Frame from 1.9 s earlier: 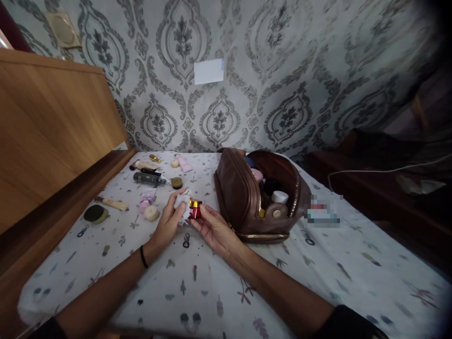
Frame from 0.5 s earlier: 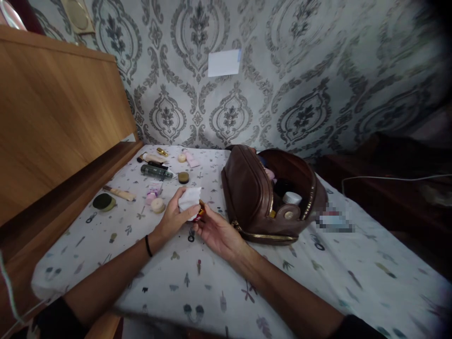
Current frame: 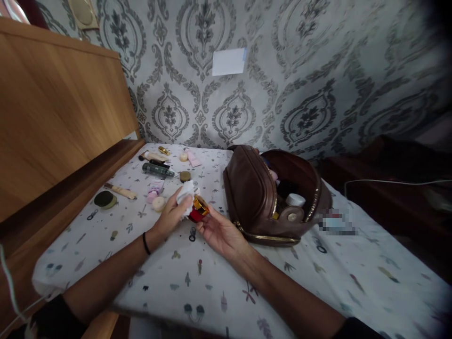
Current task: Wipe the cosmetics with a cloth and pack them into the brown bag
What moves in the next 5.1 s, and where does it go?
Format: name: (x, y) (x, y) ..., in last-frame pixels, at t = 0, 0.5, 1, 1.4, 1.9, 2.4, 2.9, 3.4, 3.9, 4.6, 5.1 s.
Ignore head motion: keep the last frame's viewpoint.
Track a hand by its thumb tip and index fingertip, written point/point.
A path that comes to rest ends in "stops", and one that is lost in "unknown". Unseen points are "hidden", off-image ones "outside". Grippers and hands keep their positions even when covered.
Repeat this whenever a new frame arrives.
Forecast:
white cloth: (186, 195) (190, 200) (193, 201) (182, 197) (189, 199) (182, 195) (188, 200) (184, 196) (193, 197) (190, 200) (187, 207)
left hand: (194, 195)/(195, 191) (200, 203)/(195, 195) (203, 213)/(198, 197) (192, 193)/(192, 198) (201, 203)/(196, 196) (191, 191)/(193, 195) (196, 196)/(199, 202) (193, 194)/(193, 197) (192, 192)/(201, 191) (197, 199)/(203, 191) (193, 196)/(198, 189)
right hand: (206, 204)/(201, 202) (203, 206)/(197, 208) (207, 201)/(201, 203) (202, 208)/(195, 209) (205, 204)/(199, 206) (203, 207)/(199, 206) (195, 217)/(195, 204) (203, 209)/(195, 207) (206, 207)/(206, 205) (211, 203)/(206, 200) (210, 203)/(207, 199)

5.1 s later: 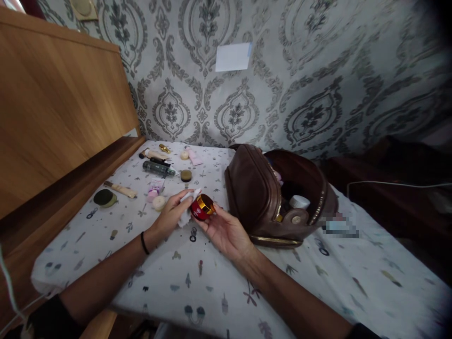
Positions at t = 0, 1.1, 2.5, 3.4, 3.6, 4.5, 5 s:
white cloth: (188, 207) (186, 201) (201, 224) (196, 223) (194, 223) (194, 219) (197, 225)
red jar with gold lid: (202, 207) (199, 204) (290, 186) (279, 191) stops
left hand: (195, 196)/(199, 188) (201, 207)/(197, 193) (210, 211)/(205, 218) (207, 214)/(204, 217) (204, 214)/(203, 218) (206, 213)/(206, 220) (206, 212)/(208, 215)
right hand: (212, 203)/(209, 199) (219, 203)/(201, 198) (296, 200)/(289, 183) (287, 199)/(275, 181) (288, 199)/(275, 180) (301, 155)/(285, 148) (274, 189)/(254, 171)

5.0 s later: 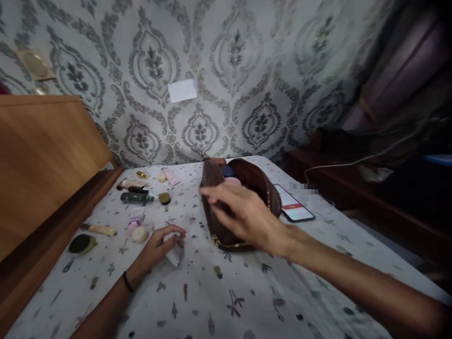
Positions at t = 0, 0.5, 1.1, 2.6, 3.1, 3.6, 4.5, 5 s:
white cloth: (174, 250) (165, 246) hidden (165, 205) (180, 230) (169, 228) (198, 258) (167, 213)
dark green bottle: (136, 198) (136, 198) (140, 197) (181, 233) (186, 236) (187, 223) (186, 224) (187, 234)
left hand: (180, 234)/(184, 236) (173, 227)/(177, 234) (129, 200)/(136, 190) (165, 202)/(167, 195) (180, 233)/(170, 207) (178, 242)/(179, 222) (188, 262)/(203, 257) (166, 214)/(170, 214)
right hand: (216, 205)/(199, 193) (172, 221)/(169, 214) (177, 227)/(171, 221) (184, 221)/(176, 225) (182, 219)/(176, 227) (188, 215)/(180, 220) (187, 217)/(181, 225) (184, 219)/(181, 226)

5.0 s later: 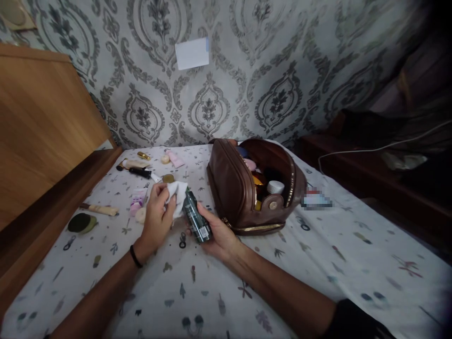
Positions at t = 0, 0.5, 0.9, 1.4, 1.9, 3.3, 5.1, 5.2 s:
white cloth: (176, 194) (205, 228) (176, 201) (192, 216) (180, 217) (198, 222) (236, 186) (235, 185)
dark green bottle: (196, 217) (192, 218) (189, 220) (194, 218) (188, 218) (271, 241) hidden (244, 143)
left hand: (175, 195)/(180, 194) (196, 230)/(207, 221) (169, 203)/(172, 206) (181, 217)/(189, 213) (169, 217)/(187, 209) (205, 225)/(209, 206) (232, 192)/(262, 181) (230, 193)/(260, 180)

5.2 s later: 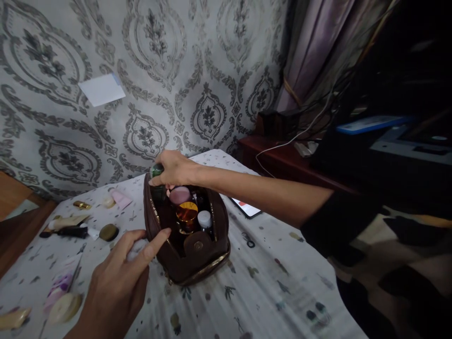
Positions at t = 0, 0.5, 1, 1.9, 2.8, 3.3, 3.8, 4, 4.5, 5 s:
white cloth: (138, 249) (138, 248) (138, 250) (138, 230) (144, 237) (150, 251) (142, 266) (110, 291) hidden hidden
black tube: (73, 232) (73, 232) (73, 232) (73, 232) (73, 232) (73, 232) (73, 232) (73, 232) (74, 238) (62, 253)
slim white tube: (93, 234) (93, 234) (93, 234) (93, 234) (93, 234) (93, 234) (93, 234) (93, 234) (93, 234) (80, 237)
left hand: (139, 256)/(167, 230) (141, 257)/(167, 230) (140, 257)/(167, 229) (131, 238)/(139, 203) (137, 245)/(143, 212) (144, 264)/(152, 227) (134, 283)/(147, 247) (103, 296)/(121, 281) (60, 239)/(71, 229) (76, 241)/(73, 243)
right hand: (152, 185)/(159, 183) (154, 183)/(159, 181) (157, 197)/(158, 192) (161, 191)/(160, 187) (185, 163)/(185, 169) (187, 162)/(185, 169) unknown

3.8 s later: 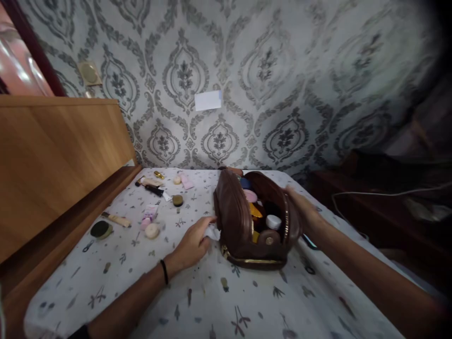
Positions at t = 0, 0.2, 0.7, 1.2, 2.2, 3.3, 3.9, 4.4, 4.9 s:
white cloth: (212, 232) (190, 234) hidden hidden hidden hidden hidden hidden hidden
black tube: (155, 190) (155, 190) (158, 193) (152, 199) stops
slim white tube: (167, 197) (167, 197) (167, 197) (163, 194) (172, 210) stops
beige tube: (150, 182) (150, 182) (150, 182) (150, 182) (160, 195) (153, 195) stops
brown and gold lipstick: (138, 184) (138, 184) (138, 184) (138, 184) (138, 184) hidden (142, 180) (152, 184) (157, 185)
left hand: (204, 239)/(217, 220) (186, 235)/(198, 232) (154, 190)/(159, 187) (157, 195)/(153, 196) (163, 193)/(167, 192) (154, 179)/(151, 174) (145, 184)/(143, 181) (150, 185)/(147, 183) (157, 180)/(155, 177)

